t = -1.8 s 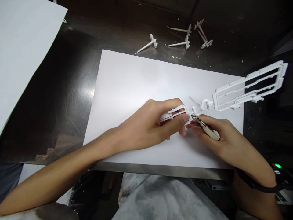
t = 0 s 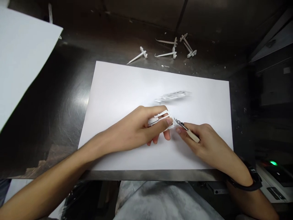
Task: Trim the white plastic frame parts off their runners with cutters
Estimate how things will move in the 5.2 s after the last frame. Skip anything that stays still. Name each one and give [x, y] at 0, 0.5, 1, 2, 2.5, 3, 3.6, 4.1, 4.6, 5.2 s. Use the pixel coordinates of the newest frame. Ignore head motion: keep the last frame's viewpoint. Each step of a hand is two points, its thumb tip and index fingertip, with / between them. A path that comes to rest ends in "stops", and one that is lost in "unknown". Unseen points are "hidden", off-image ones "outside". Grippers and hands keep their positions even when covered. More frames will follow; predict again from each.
cream-handled cutters: [186, 130] [196, 121] [191, 132] hidden hidden hidden [200, 126] [204, 122] [195, 125] [191, 128]
white plastic frame part: [159, 119] [137, 117] [118, 115] stops
white plastic frame part: [175, 96] [175, 96] [183, 135] [154, 102] [141, 93] [159, 108] [164, 116] [163, 113] [161, 109] [163, 117]
white S-shaped plastic runner: [157, 102] [157, 102] [167, 131] [162, 66] [140, 50] [176, 81] [181, 88] [169, 86] [182, 95] [187, 110]
left hand: [175, 124]/[170, 131] [159, 107]/[155, 97] [171, 124]/[176, 126] [153, 84]/[171, 83] [124, 57]/[166, 76] [171, 106]/[167, 105] [168, 90]/[189, 112] [147, 70]/[183, 102] [176, 115]/[174, 121] [174, 124]/[175, 128]
right hand: [177, 131]/[187, 143] [187, 122]/[202, 134] [184, 131]/[180, 131] unknown

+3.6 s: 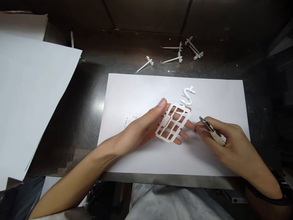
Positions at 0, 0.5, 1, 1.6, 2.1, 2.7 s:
cream-handled cutters: [212, 130] [215, 127] [205, 129] [201, 133] [198, 134] [197, 136]
white plastic frame part: [173, 123] [172, 120] [169, 116] [172, 123] [171, 124] [171, 125]
white S-shaped plastic runner: [188, 96] [176, 94] [189, 101] [196, 115] [192, 117] [192, 119]
left hand: [176, 100]/[197, 119] [155, 82]/[192, 109] [185, 122]/[183, 127] [184, 130]/[184, 134] [184, 128]/[182, 136] [184, 132]/[182, 139]
right hand: [198, 130]/[203, 139] [199, 125]/[202, 133] [192, 129]/[199, 138] [190, 134]/[195, 141] [187, 136]/[190, 144] [184, 138]/[191, 149]

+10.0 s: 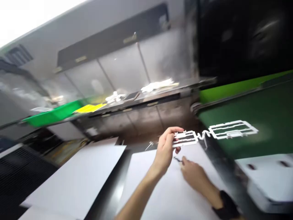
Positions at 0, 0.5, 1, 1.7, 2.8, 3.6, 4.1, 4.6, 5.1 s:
cream-handled cutters: [179, 161] [184, 155] [190, 147] [184, 169] [172, 180] [174, 185] [178, 167] [180, 167] [173, 165]
pair of white frames joined by a runner: [204, 135] [162, 161] [168, 160] [138, 147] [145, 154] [149, 155] [159, 163] [163, 175] [161, 157]
left hand: [174, 135]/[182, 135] [144, 160]/[150, 160] [151, 161]/[158, 165] [130, 150]/[146, 151] [151, 163]/[152, 162] [154, 165]/[154, 167] [158, 177]/[160, 182] [147, 156]/[156, 173] [162, 172]/[168, 166]
right hand: [175, 168]/[179, 168] [179, 158]/[177, 165] [186, 151]/[184, 153] [177, 172]/[185, 178] [174, 180]/[162, 170] [175, 180]/[167, 178] [173, 167]/[171, 162] [173, 171]/[175, 170] [166, 173]/[169, 169]

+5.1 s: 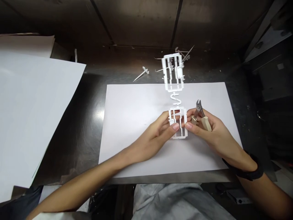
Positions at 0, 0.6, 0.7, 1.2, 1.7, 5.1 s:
cream-handled cutters: [201, 116] [213, 108] [213, 109] [214, 110] [208, 110] [200, 118]
pair of white frames joined by a runner: [176, 98] [142, 77] [142, 80] [143, 80] [149, 80] [134, 89]
left hand: [183, 127]/[189, 115] [150, 99]/[152, 91] [143, 96]/[152, 92] [134, 91]/[158, 97] [129, 97]/[163, 98] [115, 80]/[154, 112]
right hand: [185, 126]/[185, 118] [196, 115]/[193, 122] [196, 116]/[193, 124] [196, 117]/[196, 127] [191, 121]/[190, 123] [188, 124]/[183, 120]

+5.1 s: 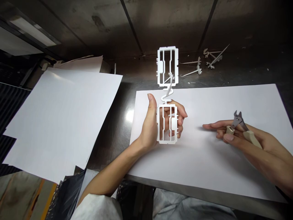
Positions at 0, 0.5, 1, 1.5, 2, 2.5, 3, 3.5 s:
cream-handled cutters: [240, 127] [237, 127] [234, 134] [232, 137] [229, 140] [229, 141] [227, 144] [227, 148]
pair of white frames joined by a runner: [168, 95] [179, 96] [205, 104] [210, 111] [217, 123] [217, 125] [216, 127] [217, 129]
left hand: [152, 88]/[185, 118] [175, 97]/[179, 122] [200, 125]/[197, 123] [205, 130]/[201, 126] [210, 135]/[211, 143] [208, 139]/[211, 145] [212, 139]/[209, 145] [211, 143]/[211, 148]
right hand: [223, 133]/[214, 128] [222, 133]/[213, 128] [215, 135]/[223, 137] [216, 137]/[224, 143] [213, 141]/[216, 144] [213, 143]/[217, 148] [212, 144]/[211, 150] [211, 149]/[216, 159]

